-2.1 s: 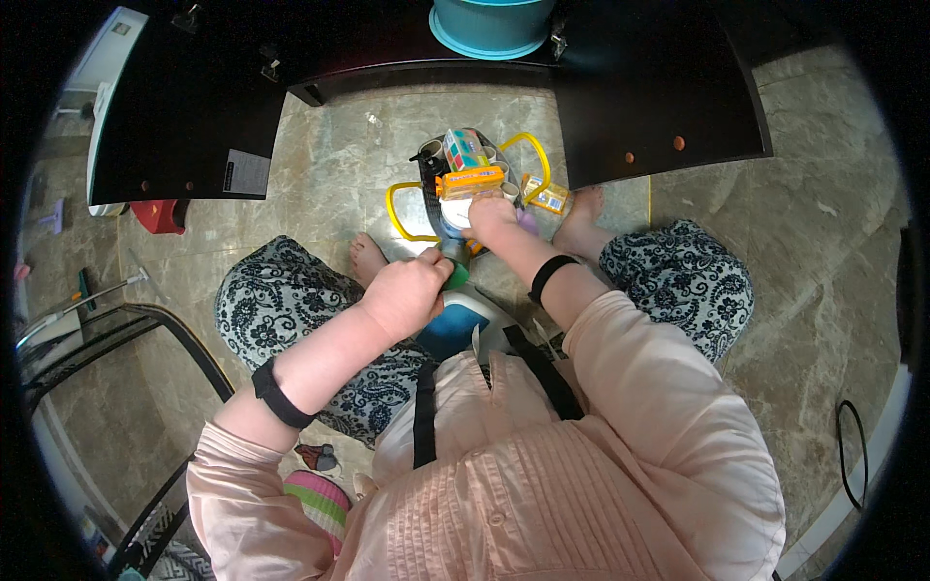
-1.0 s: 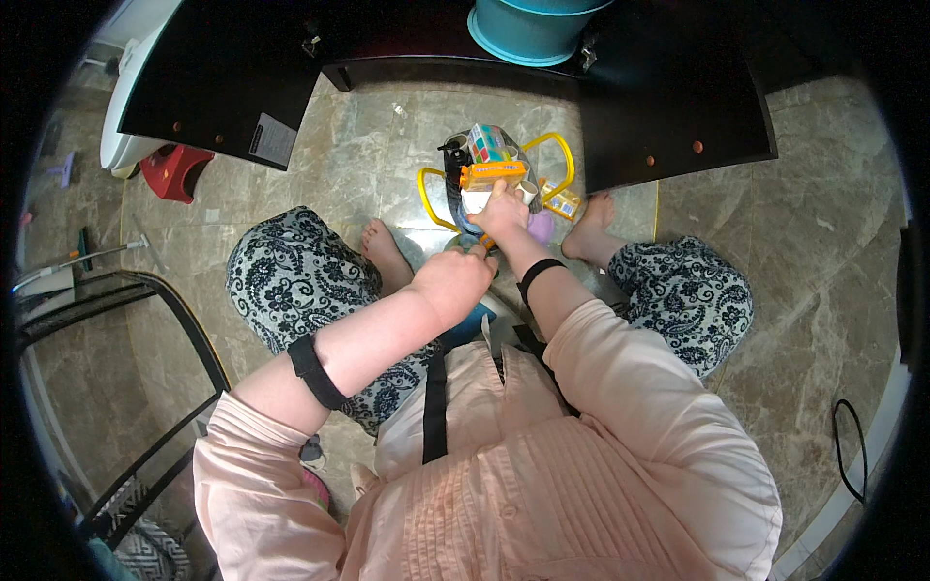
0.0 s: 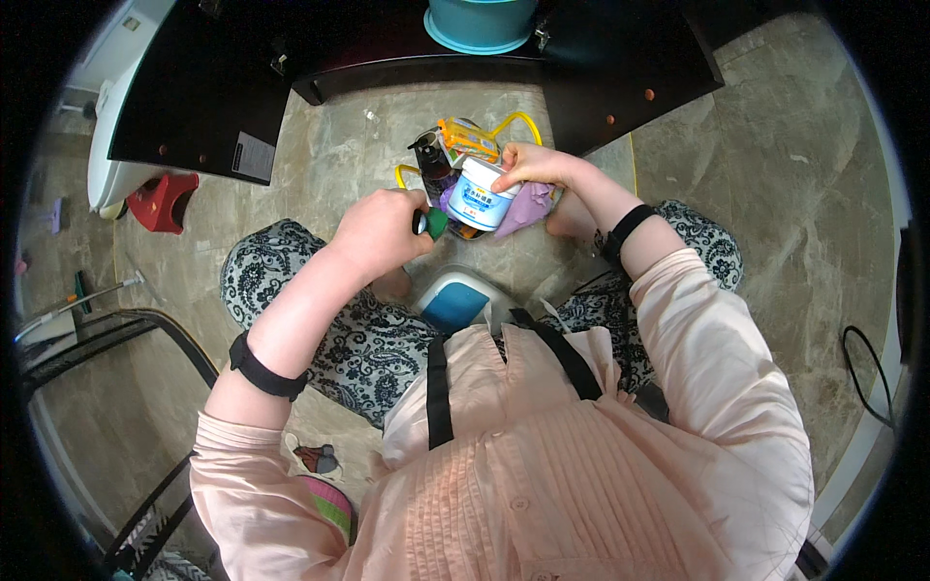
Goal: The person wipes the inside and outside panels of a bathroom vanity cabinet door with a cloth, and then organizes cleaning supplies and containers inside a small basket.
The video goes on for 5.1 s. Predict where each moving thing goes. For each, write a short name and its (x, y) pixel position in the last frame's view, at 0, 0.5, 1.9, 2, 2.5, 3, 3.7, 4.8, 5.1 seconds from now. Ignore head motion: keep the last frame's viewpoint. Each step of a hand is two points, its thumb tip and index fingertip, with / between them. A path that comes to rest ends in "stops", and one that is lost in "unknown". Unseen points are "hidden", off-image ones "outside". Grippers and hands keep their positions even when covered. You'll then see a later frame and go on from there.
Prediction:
green bottle with dark cap: (433, 222) (444, 222) (436, 224) (437, 222) (441, 214) (441, 219) (433, 218) (440, 212) (450, 208)
white jar with blue label: (480, 196) (485, 189) (474, 184) (476, 185) (494, 214) (500, 250) hidden (508, 249) (508, 249)
lilac cleaning cloth: (526, 208) (535, 200) hidden hidden hidden hidden hidden (492, 202) (492, 236)
left hand: (419, 238)/(419, 213) (433, 234)/(435, 214) (456, 191)/(441, 189) (451, 194)/(440, 187) (435, 204)/(430, 193) (428, 216)/(433, 212) (425, 238)/(430, 235) (429, 236)/(437, 234) (446, 232)/(453, 228)
right hand: (494, 191)/(507, 168) (499, 180)/(511, 164) (494, 211)/(493, 174) (496, 214)/(490, 177) (520, 233)/(503, 203) (526, 268)/(507, 243) (496, 265)/(483, 258) (443, 208)/(452, 207) (464, 196)/(461, 193)

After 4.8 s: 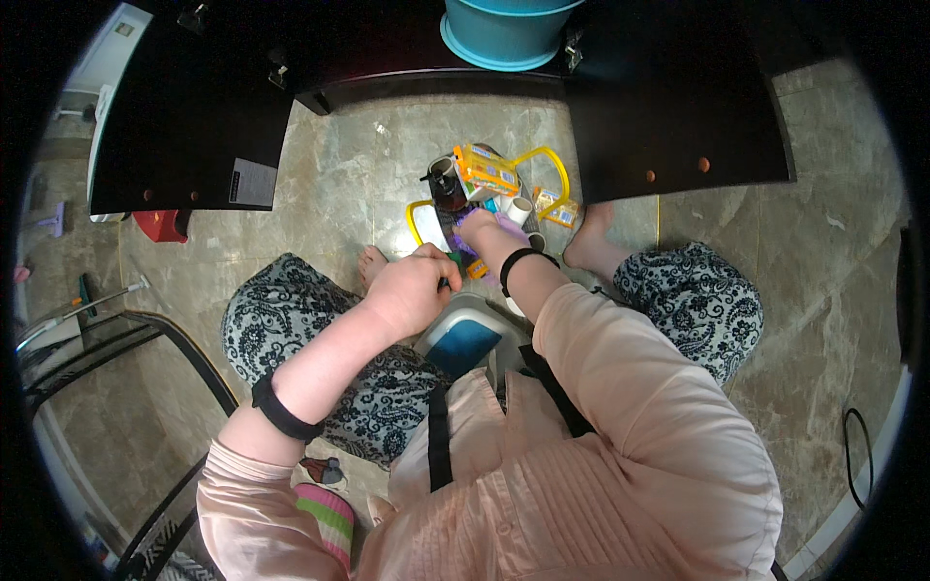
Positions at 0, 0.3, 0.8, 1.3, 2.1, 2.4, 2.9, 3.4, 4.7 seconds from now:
green bottle with dark cap: (453, 266) (465, 264) (459, 231) (443, 239) (436, 234) (434, 230) (436, 233) (438, 229) hidden
lilac cleaning cloth: (509, 228) (508, 270) (497, 29) (515, 3) (516, 226) (522, 226) (530, 228) hidden (491, 263)
purple plastic packet: (465, 232) (473, 230) outside outside hidden hidden hidden hidden hidden
orange wrapped soap bar: (487, 170) (487, 170) (487, 170) (487, 170) (487, 170) (487, 170) (487, 170) (487, 170) (466, 226)
left hand: (441, 292)/(450, 290) (459, 291)/(467, 286) (451, 256)/(456, 251) (442, 263)/(447, 255) (433, 258)/(434, 251) (424, 253)/(430, 245) (425, 252)/(432, 243) (432, 251)/(436, 246) unknown
right hand: (457, 234)/(467, 232) (480, 226)/(477, 222) outside outside (494, 247)/(485, 239) (502, 256)/(495, 245) (482, 238)/(491, 233) (513, 232)/(516, 229) (471, 235)/(491, 219)

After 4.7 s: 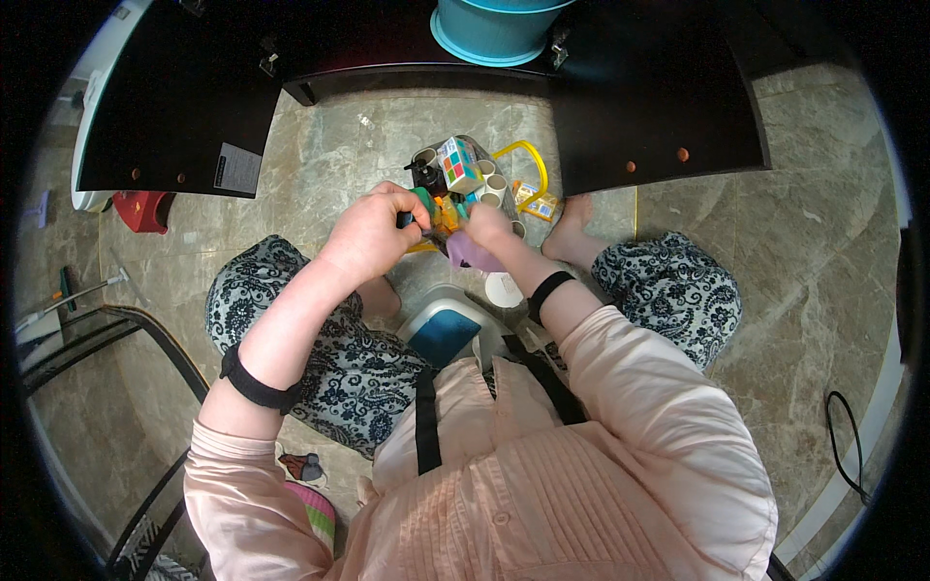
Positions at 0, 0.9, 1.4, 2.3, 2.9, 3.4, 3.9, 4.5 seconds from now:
lilac cleaning cloth: (471, 251) (496, 254) (512, 255) (467, 188) (471, 188) (474, 188) (482, 225) (434, 219)
small colorful blue box: (459, 164) (476, 218) (475, 247) stops
white cardboard tube: (485, 171) (485, 171) (485, 171) (461, 148) stops
right hand: (452, 223)/(471, 209) (495, 238)/(491, 199) (486, 218)/(488, 207) (474, 181)/(479, 169) (472, 182)/(472, 182) (480, 155)/(478, 153) (473, 160)/(473, 154) (456, 159)/(455, 150)

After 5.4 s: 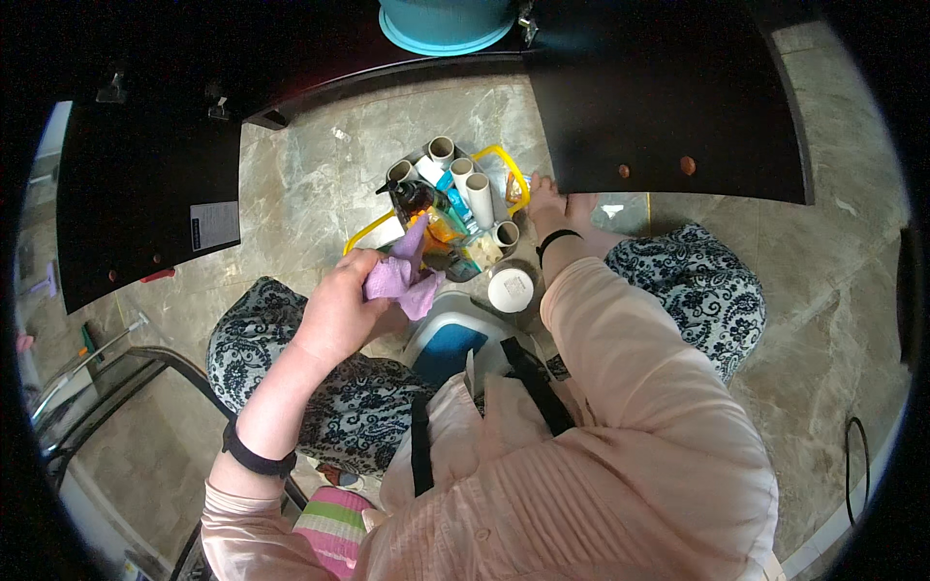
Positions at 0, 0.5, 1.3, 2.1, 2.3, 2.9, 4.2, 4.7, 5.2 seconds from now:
green bottle with dark cap: hidden hidden hidden hidden hidden (365, 315) (432, 365) (426, 353) (418, 362)
lilac cleaning cloth: (404, 276) (395, 256) (398, 253) (398, 255) (401, 257) (398, 226) (489, 245) (515, 235) (489, 219)
orange wrapped soap bar: (517, 189) (524, 231) (461, 223) (437, 207) (441, 208) (441, 228) stops
small colorful blue box: (475, 256) (475, 256) (475, 256) (475, 256) (475, 256) (475, 256) (475, 256) (465, 239) (452, 216)
left hand: (380, 300)/(382, 262) (379, 277)/(371, 249) (381, 263)/(370, 239) (385, 269)/(375, 246) (387, 268)/(376, 246) (373, 234)/(359, 210) (420, 310)/(437, 301) stops
right hand: (533, 197)/(535, 180) (523, 220)/(533, 209) (442, 198)/(451, 212) (436, 220)/(445, 194) (439, 220)/(449, 200) (403, 202)/(398, 164) (466, 239)/(483, 221) (471, 233)/(473, 209) (458, 213)/(474, 190)

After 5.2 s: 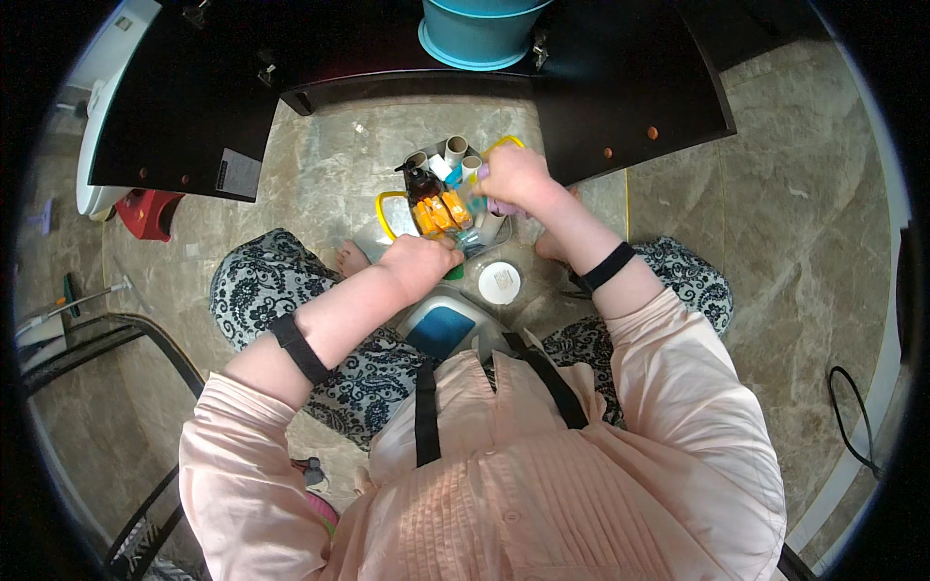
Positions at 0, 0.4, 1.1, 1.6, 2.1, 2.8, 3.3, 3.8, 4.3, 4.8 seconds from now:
green bottle with dark cap: (453, 269) (448, 251) (452, 239) (447, 227) (481, 237) (485, 240) (475, 229) (453, 247) stops
white jar with blue label: (498, 282) (498, 282) (498, 282) (498, 282) (498, 282) (498, 282) (498, 282) (488, 287) (490, 293) (434, 188)
lilac cleaning cloth: (501, 202) (464, 176) hidden hidden hidden hidden hidden hidden (525, 309) (512, 219)
orange wrapped soap bar: (439, 212) (439, 212) (439, 212) (439, 212) (439, 212) (437, 219) (435, 224) (435, 217) (429, 220) (420, 222)
orange wrapped soap bar: (424, 218) (424, 218) (424, 218) (424, 218) (424, 218) hidden hidden (421, 222) (414, 220) (408, 228)
orange wrapped soap bar: (455, 208) (455, 208) (455, 208) (455, 208) (455, 208) (453, 210) (451, 212) (448, 211) (442, 216) (429, 219)
small colorful blue box: (471, 195) (452, 161) (450, 164) (451, 175) stops
left hand: (434, 266)/(448, 260) (437, 267)/(450, 263) (436, 269)/(452, 263) (439, 265)/(453, 259) (444, 262)/(461, 251) (459, 241)/(458, 195) (441, 245)/(433, 211) (432, 238)/(424, 207) (422, 222)/(421, 192) unknown
right hand: (476, 192)/(491, 177) (456, 181)/(474, 163) (461, 195)/(472, 172) (469, 196)/(455, 169) (481, 203)/(460, 176) (479, 258)/(473, 228) (498, 245)/(495, 220) (503, 308)/(477, 262) (503, 314)/(500, 269) (471, 213)/(482, 154)

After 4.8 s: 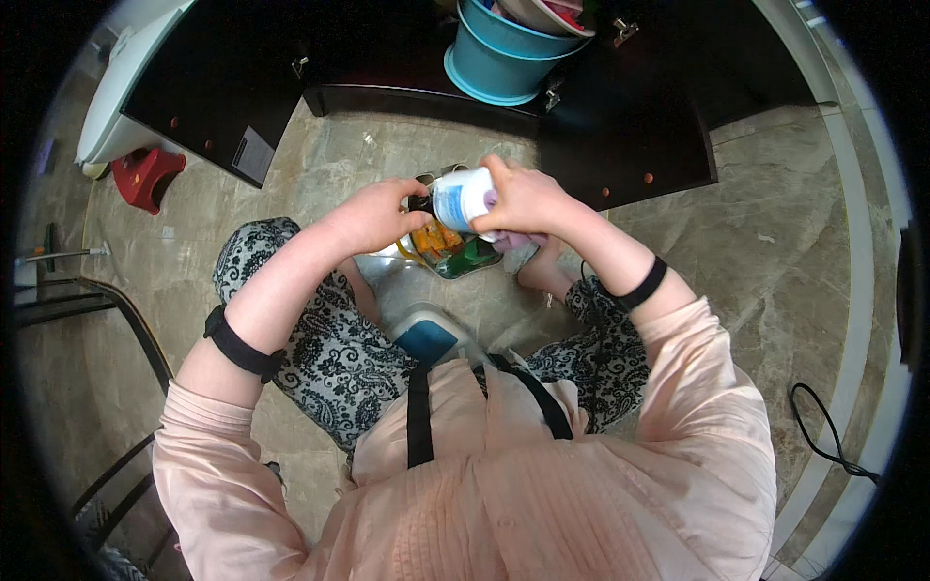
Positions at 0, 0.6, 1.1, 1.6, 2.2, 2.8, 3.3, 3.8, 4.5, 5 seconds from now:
white jar with blue label: (464, 199) (434, 264) (442, 233) (444, 213) (339, 0) stops
lilac cleaning cloth: (513, 241) (491, 253) (482, 249) (474, 246) (485, 250) (449, 157) (395, 48) (411, 168) (339, 91) (348, 84)
gray basket with yellow handles: (455, 227) (455, 227) (451, 226) (455, 226) (456, 228) (412, 171) (365, 52) (366, 42) (366, 26) (346, 12)
right hand: (478, 231)/(492, 180) (443, 290)/(431, 244) (445, 265)/(446, 216) (445, 237)/(443, 184) (481, 217)/(482, 216) (449, 110)/(446, 111) (400, 9)/(400, 12) (387, 110)/(442, 95) (348, 63)/(405, 66) (341, 63)/(378, 43)

